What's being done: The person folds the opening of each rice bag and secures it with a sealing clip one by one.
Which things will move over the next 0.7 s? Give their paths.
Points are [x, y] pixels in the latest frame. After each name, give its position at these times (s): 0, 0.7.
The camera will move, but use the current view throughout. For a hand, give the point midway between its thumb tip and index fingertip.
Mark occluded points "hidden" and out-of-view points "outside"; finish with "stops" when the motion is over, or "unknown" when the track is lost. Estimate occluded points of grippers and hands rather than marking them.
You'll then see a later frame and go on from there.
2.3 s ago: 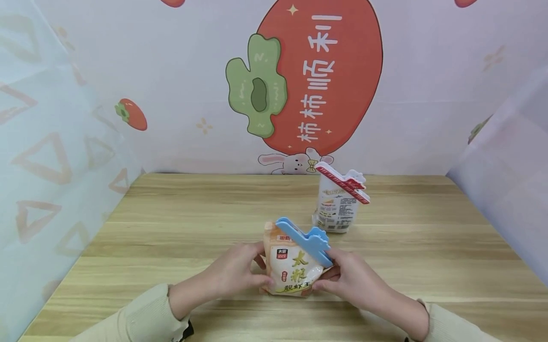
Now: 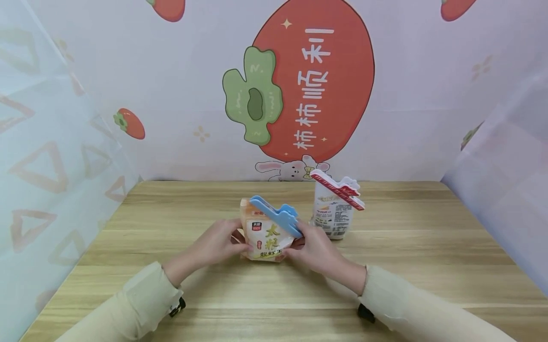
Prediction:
orange and white rice bag with blue clip: [268, 233] [260, 219]
left hand: [252, 244] [246, 231]
right hand: [285, 241] [276, 227]

